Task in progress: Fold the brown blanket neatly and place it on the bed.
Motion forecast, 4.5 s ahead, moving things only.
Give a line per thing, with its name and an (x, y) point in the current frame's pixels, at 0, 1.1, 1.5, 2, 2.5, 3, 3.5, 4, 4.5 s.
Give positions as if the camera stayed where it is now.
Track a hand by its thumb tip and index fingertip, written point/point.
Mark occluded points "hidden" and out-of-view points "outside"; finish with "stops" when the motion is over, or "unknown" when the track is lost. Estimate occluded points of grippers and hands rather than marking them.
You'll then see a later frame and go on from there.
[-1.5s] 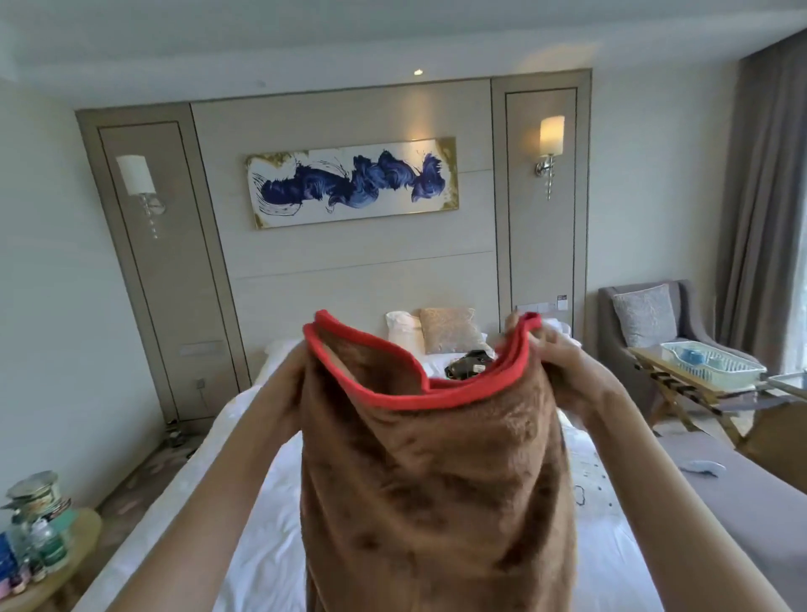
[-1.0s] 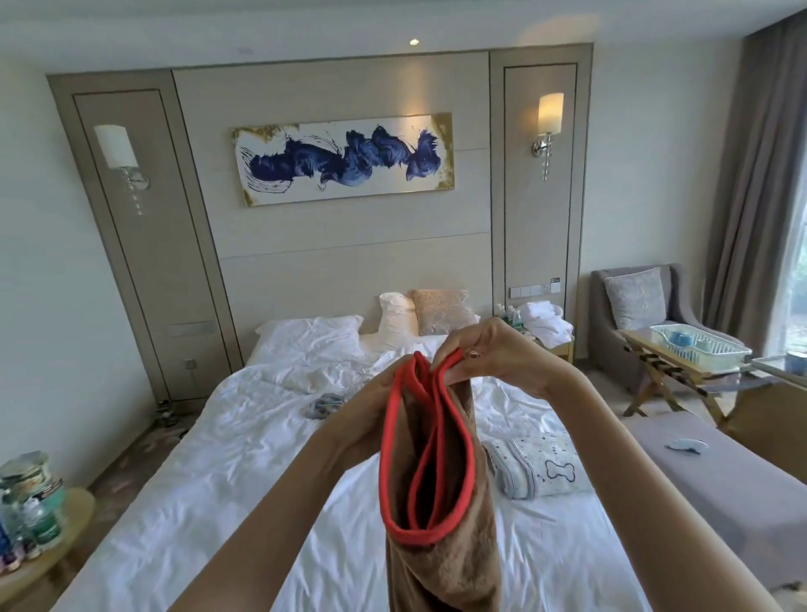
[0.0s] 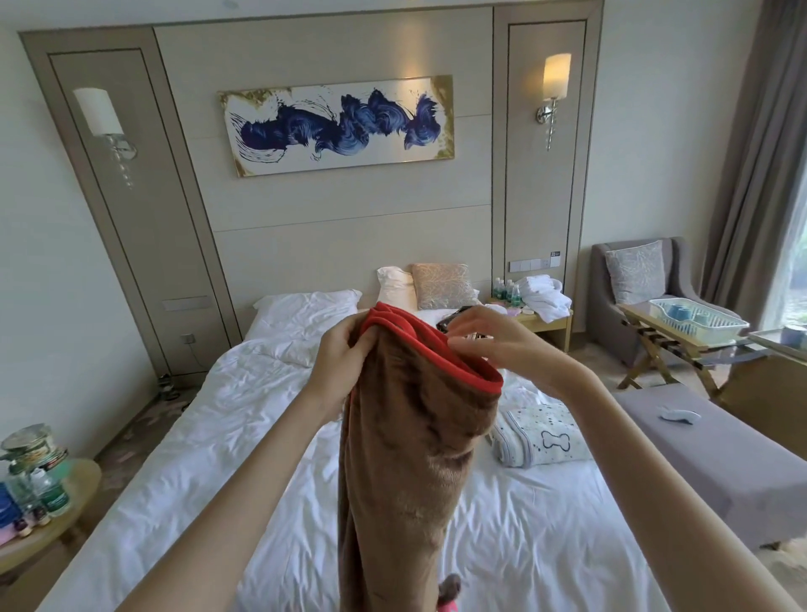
brown Minnie Mouse blanket with red trim: (410, 467) (394, 460) (403, 425) (411, 351) (415, 385) (417, 421) (421, 446) (415, 453) (415, 467)
left hand: (378, 323)/(385, 314) (306, 305)/(312, 305) (337, 280)/(339, 279) (373, 274)/(374, 278) (390, 342)/(390, 345) (393, 390)/(387, 390) (414, 466)/(398, 478) (423, 488)/(427, 499) (409, 518)/(415, 522)
right hand: (449, 347)/(447, 332) (443, 298)/(450, 292) (429, 343)/(429, 326) (424, 296)/(424, 295) (423, 350)/(423, 350) (429, 393)/(440, 389) (428, 454)/(426, 451) (405, 523)/(417, 519) (461, 520)/(459, 524)

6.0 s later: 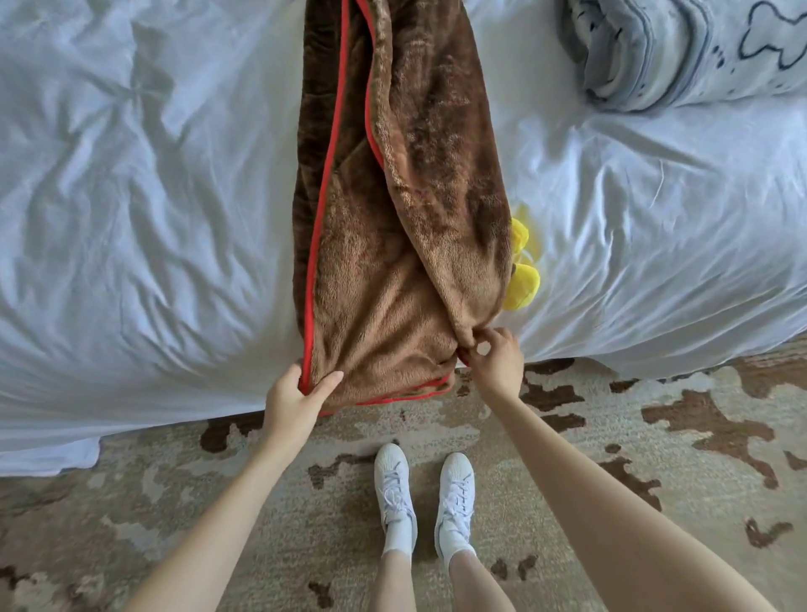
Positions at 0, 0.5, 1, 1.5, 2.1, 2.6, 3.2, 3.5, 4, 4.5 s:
brown Minnie Mouse blanket with red trim: (401, 196) (408, 191) (417, 180) (408, 153) (388, 190) (398, 217) (393, 224) (391, 239) (384, 213) (368, 44)
left hand: (339, 374)/(330, 370) (440, 327)/(441, 323) (569, 339)/(539, 336) (337, 316)/(334, 348) (317, 385)/(306, 396) (328, 404)/(321, 416) (365, 361)/(352, 340) (343, 385)/(322, 376) (326, 406)/(333, 399) (278, 319)/(296, 320)
right hand: (467, 347)/(473, 343) (527, 385)/(519, 388) (529, 394)/(530, 396) (491, 376)/(490, 367) (430, 377)/(468, 346) (446, 407)/(458, 404) (443, 433)/(442, 431) (441, 456)/(451, 452) (471, 461)/(469, 472) (516, 275)/(549, 240)

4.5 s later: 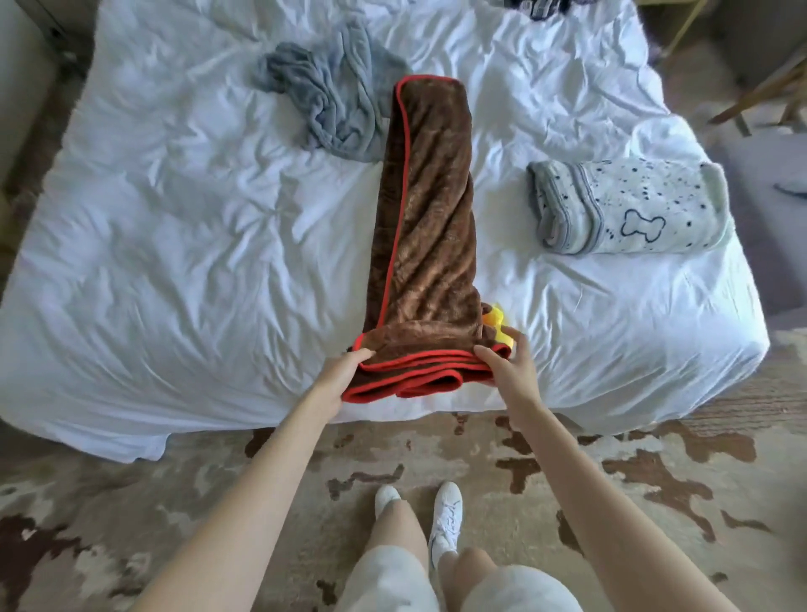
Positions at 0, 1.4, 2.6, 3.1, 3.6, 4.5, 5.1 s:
brown Minnie Mouse blanket with red trim: (426, 252) (424, 223) (426, 160) (424, 227) (426, 231) (427, 226) (431, 247)
left hand: (375, 354)/(379, 355) (402, 229)/(390, 235) (414, 83)/(410, 68) (389, 160)/(393, 153) (409, 152)/(414, 146) (362, 195)/(379, 212) (426, 215)/(418, 196)
right hand: (477, 345)/(492, 332) (442, 222)/(463, 224) (451, 75)/(453, 69) (458, 167)/(466, 174) (423, 170)/(431, 159) (441, 233)/(426, 201) (433, 257)/(444, 255)

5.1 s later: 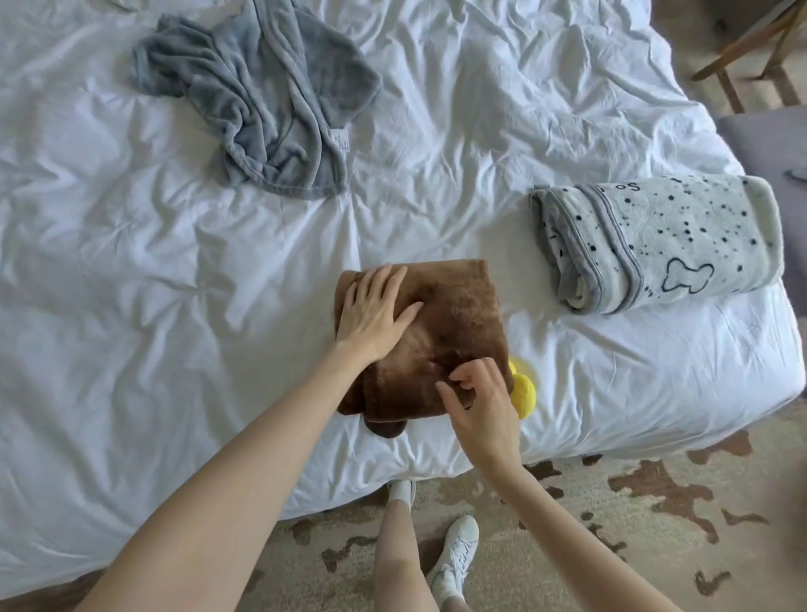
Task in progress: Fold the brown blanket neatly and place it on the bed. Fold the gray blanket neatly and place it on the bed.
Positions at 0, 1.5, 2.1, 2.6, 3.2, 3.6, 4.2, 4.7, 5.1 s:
brown Minnie Mouse blanket with red trim: (426, 341) (432, 309) (431, 310) (431, 310) (440, 298) (589, 211) (656, 238) (650, 235) (650, 235)
left hand: (417, 303)/(399, 268) (368, 290)/(385, 281) (432, 285)/(426, 247) (432, 286)/(432, 251) (399, 252)/(392, 256) (571, 142)/(519, 160) (676, 191)/(619, 200) (635, 163)/(614, 176) (442, 148)/(446, 154)
right hand: (440, 384)/(454, 380) (513, 370)/(493, 313) (453, 289)/(477, 254) (455, 291)/(484, 258) (491, 273)/(482, 288) (711, 167)/(682, 178) (800, 181)/(790, 201) outside (572, 130)/(575, 108)

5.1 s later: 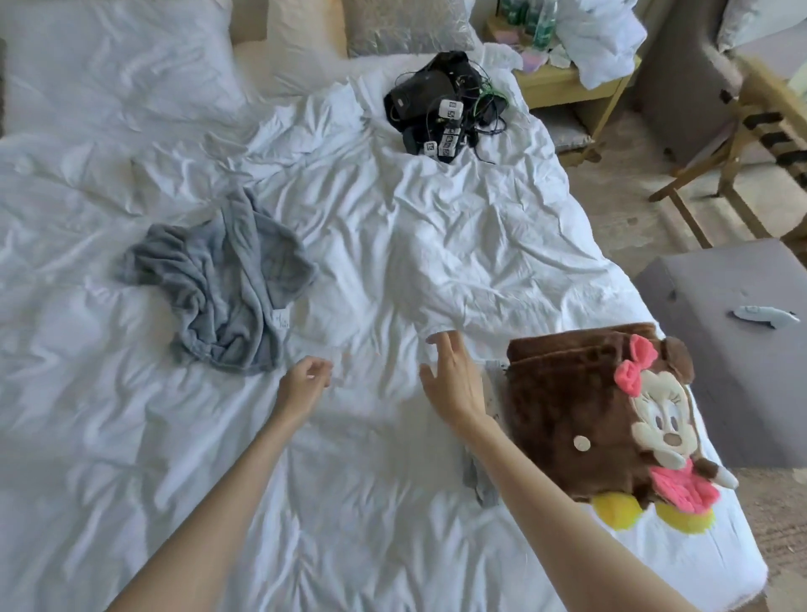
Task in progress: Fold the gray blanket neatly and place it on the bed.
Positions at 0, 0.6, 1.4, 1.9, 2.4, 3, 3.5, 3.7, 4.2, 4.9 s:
plain gray fleece blanket: (227, 280) (227, 280) (219, 287) (278, 235) (222, 199) (338, 143) (376, 288) (380, 296) (327, 273) (315, 294)
left hand: (326, 370)/(331, 374) (218, 376)/(220, 367) (237, 348)/(237, 355) (134, 192)/(150, 205) unknown
right hand: (426, 365)/(431, 343) (274, 351)/(269, 340) (269, 309)/(269, 312) (289, 124)/(292, 140) outside unknown

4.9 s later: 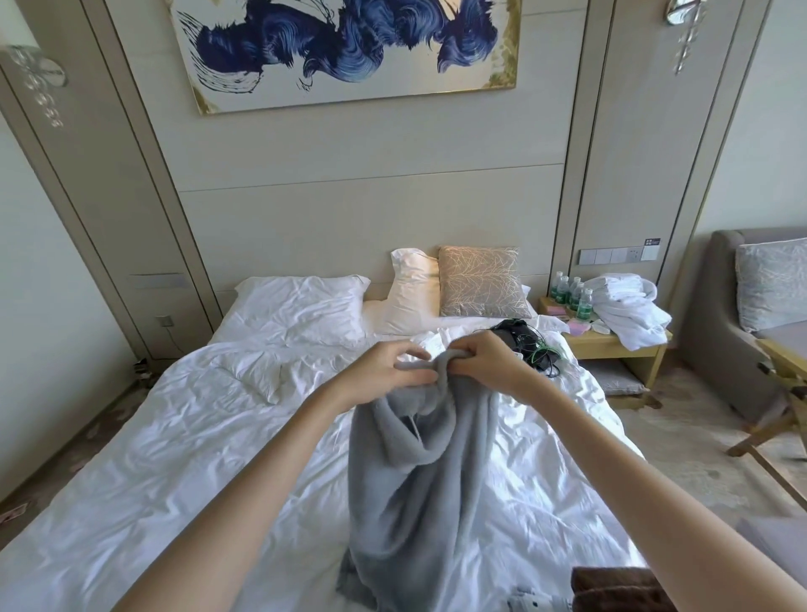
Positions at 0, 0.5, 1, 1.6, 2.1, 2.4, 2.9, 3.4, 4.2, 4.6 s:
plain gray fleece blanket: (416, 480) (404, 455) (396, 463) (409, 474) (380, 442) (393, 474) (434, 485) (437, 481) (385, 441) (396, 465)
left hand: (436, 374)/(431, 366) (386, 329)/(387, 334) (343, 341)/(341, 339) (392, 343)/(368, 354) (326, 309)/(311, 329) (337, 335)/(341, 338) (410, 352)/(412, 335) (422, 353)/(417, 335) (306, 289)/(307, 278) (278, 355)/(301, 341)
right hand: (450, 369)/(459, 373) (430, 416)/(432, 405) (475, 381)/(468, 387) (441, 408)/(456, 405) (467, 431)/(469, 429) (462, 347)/(450, 341) (424, 363)/(429, 365) (432, 347)/(452, 361) (499, 482)/(510, 480) (562, 437)/(556, 440)

